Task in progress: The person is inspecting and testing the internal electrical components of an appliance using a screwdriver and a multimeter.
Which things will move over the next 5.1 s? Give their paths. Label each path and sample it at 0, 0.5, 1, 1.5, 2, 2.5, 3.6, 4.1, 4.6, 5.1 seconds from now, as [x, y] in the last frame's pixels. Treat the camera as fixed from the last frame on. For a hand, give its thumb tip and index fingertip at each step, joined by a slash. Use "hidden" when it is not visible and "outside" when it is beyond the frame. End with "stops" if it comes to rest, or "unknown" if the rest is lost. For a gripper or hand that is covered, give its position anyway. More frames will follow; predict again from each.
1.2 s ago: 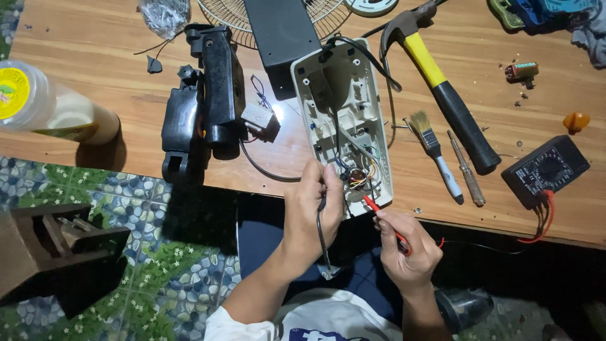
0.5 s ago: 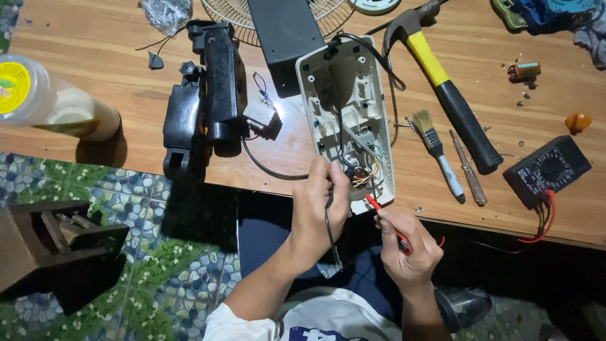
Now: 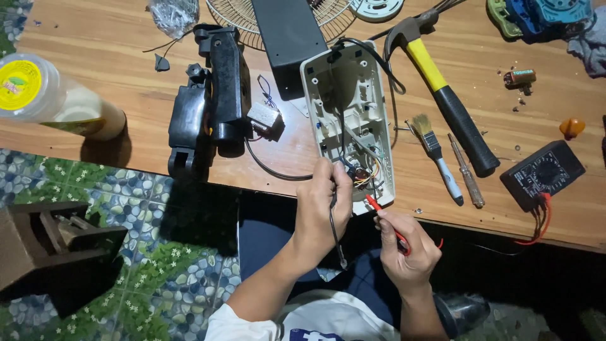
red multimeter probe: [383, 216] [383, 216] [405, 234] [411, 220] [397, 211] [387, 216] stops
black multimeter probe: [334, 191] [334, 193] [362, 238] [333, 230] [331, 211] [330, 204] [331, 202] [332, 202] [341, 204] [341, 202]
left hand: [342, 168]/[335, 188] [340, 170]/[335, 192] [376, 223]/[369, 235] [333, 223]/[340, 231] [329, 202]/[337, 212] [330, 194]/[339, 203] [331, 185]/[337, 203] [334, 185]/[336, 204] [346, 190]/[341, 206] [346, 186]/[341, 207]
right hand: [382, 223]/[382, 213] [381, 223]/[382, 214] [406, 234]/[403, 225] [410, 221]/[409, 213] [399, 215]/[396, 208] [390, 221]/[389, 213] stops

